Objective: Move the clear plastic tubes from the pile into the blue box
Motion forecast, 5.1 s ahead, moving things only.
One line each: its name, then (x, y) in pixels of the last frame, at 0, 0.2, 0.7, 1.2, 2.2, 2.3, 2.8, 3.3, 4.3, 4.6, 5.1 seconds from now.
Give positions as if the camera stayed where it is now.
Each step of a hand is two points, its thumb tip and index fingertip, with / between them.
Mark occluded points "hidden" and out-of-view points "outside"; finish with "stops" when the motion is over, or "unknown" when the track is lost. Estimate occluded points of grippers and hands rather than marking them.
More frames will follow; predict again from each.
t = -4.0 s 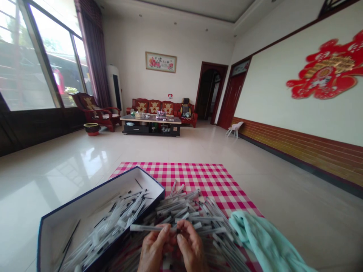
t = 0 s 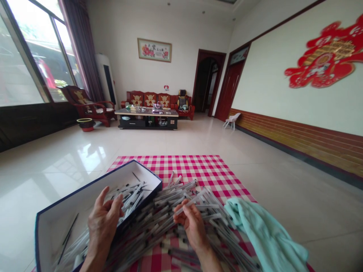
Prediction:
clear plastic pen tube: (188, 204) (186, 202) (167, 212) (181, 204) (183, 196) (183, 196) (181, 199) (196, 197) (135, 190) hidden hidden
left hand: (122, 194)/(109, 186) (134, 197)/(130, 190) (159, 203)/(160, 202) (173, 215)/(174, 214) (177, 206)/(181, 201) (178, 206)/(181, 202) (175, 211)/(180, 218) (175, 208)/(176, 221) (129, 199)/(130, 201) (121, 201)/(120, 196) (142, 233)/(143, 233)
right hand: (185, 205)/(183, 204) (181, 209)/(178, 207) (178, 218)/(170, 214) (181, 205)/(177, 202) (183, 186)/(180, 193) (184, 187)/(182, 194) (184, 186)/(181, 195) (197, 188)/(193, 190) (195, 201)/(191, 198) (201, 202)/(197, 198) (190, 204)/(187, 202)

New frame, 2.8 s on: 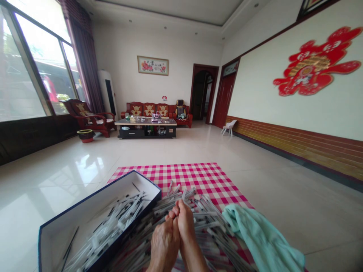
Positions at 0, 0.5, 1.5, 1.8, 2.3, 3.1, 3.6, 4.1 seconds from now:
clear plastic pen tube: (179, 207) (194, 204) (135, 200) hidden hidden hidden hidden hidden
clear plastic pen tube: hidden hidden hidden hidden hidden (180, 228) (187, 220) (185, 221)
left hand: (174, 220)/(179, 227) (174, 216)/(175, 229) (129, 209)/(130, 212) (122, 212)/(121, 207) (142, 244)/(143, 244) (160, 215)/(159, 214) (167, 222)/(168, 219) (164, 220)/(166, 237)
right hand: (182, 195)/(180, 204) (194, 195)/(190, 198) (193, 209)/(189, 207) (198, 209)/(196, 206) (188, 212)/(186, 210) (178, 221)/(177, 216) (181, 219)/(180, 215) (179, 220)/(178, 218)

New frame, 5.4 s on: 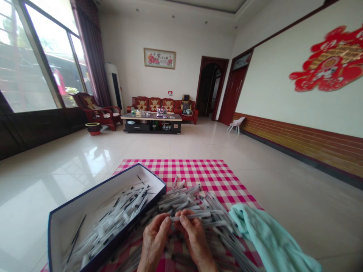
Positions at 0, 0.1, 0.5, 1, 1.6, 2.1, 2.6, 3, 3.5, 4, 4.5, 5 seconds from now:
clear plastic pen tube: (190, 217) (190, 217) (190, 217) (189, 217) (191, 217) (191, 217) (193, 216) (192, 217) (182, 226) (176, 220) (187, 218) (188, 218)
thin black pen refill: hidden hidden hidden hidden hidden hidden (154, 213) (124, 193) (110, 193) stops
left hand: (170, 217)/(171, 218) (171, 217)/(172, 222) (168, 215)/(170, 228) (166, 214)/(166, 230) (138, 203)/(127, 194) (170, 221)/(171, 221) (145, 207)/(144, 210) (123, 201)/(119, 200) (162, 210)/(161, 208) unknown
right hand: (183, 216)/(182, 214) (183, 217)/(182, 214) (183, 216)/(182, 214) (183, 216)/(183, 214) (184, 217)/(183, 214) (183, 217)/(183, 215) (186, 215)/(186, 211) (185, 217)/(184, 214) (178, 222)/(172, 230) (182, 220)/(175, 213) (181, 218)/(179, 214) (180, 216)/(177, 216)

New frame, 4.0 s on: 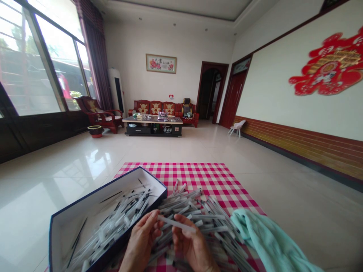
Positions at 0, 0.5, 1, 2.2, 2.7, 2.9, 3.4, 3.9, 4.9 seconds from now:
clear plastic pen tube: (177, 224) (189, 223) (189, 223) (191, 229) (187, 231) (185, 232) (158, 209) (139, 212) (136, 204)
right hand: (184, 225)/(176, 218) (182, 222)/(181, 219) (181, 220)/(178, 220) (200, 207)/(197, 219) (216, 205)/(211, 214) (203, 205)/(197, 209) (192, 211)/(183, 207) (200, 210)/(194, 207) (193, 212)/(188, 210)

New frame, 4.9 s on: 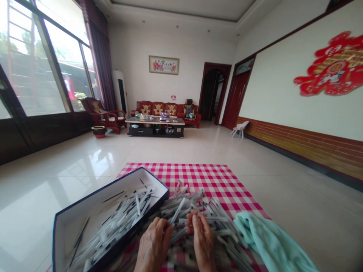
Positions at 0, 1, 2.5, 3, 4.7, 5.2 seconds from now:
clear plastic pen tube: (178, 212) (188, 217) (191, 221) (192, 219) (193, 235) (187, 236)
left hand: (169, 226)/(170, 232) (172, 220)/(172, 227) (183, 229)/(184, 246) (182, 226)/(182, 247) (200, 248)/(201, 240) (190, 248)/(188, 256)
right hand: (195, 214)/(190, 212) (188, 225)/(183, 216) (192, 215)/(187, 224) (192, 216)/(188, 225) (202, 215)/(196, 228) unknown

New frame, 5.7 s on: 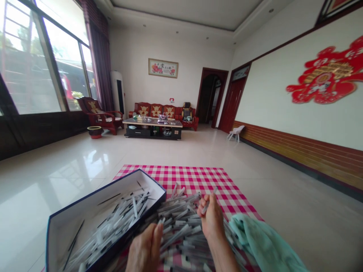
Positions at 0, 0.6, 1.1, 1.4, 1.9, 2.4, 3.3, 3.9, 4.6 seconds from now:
clear plastic pen tube: (159, 226) (139, 202) stops
clear plastic pen tube: (209, 202) (192, 228) (186, 210) (189, 217) (191, 218) (190, 218) (189, 220) stops
left hand: (162, 229)/(163, 245) (163, 212)/(169, 203) (176, 227)/(180, 225) (179, 234)/(184, 230) (180, 238)/(180, 237) (175, 230)/(178, 245) (173, 226)/(173, 237) (170, 223)/(170, 239) (174, 227)/(174, 229)
right hand: (214, 189)/(209, 199) (190, 213)/(186, 227) (191, 218)/(188, 217) (186, 222)/(181, 220) (189, 219)/(185, 219) (188, 220)/(184, 218) (186, 222)/(185, 218) stops

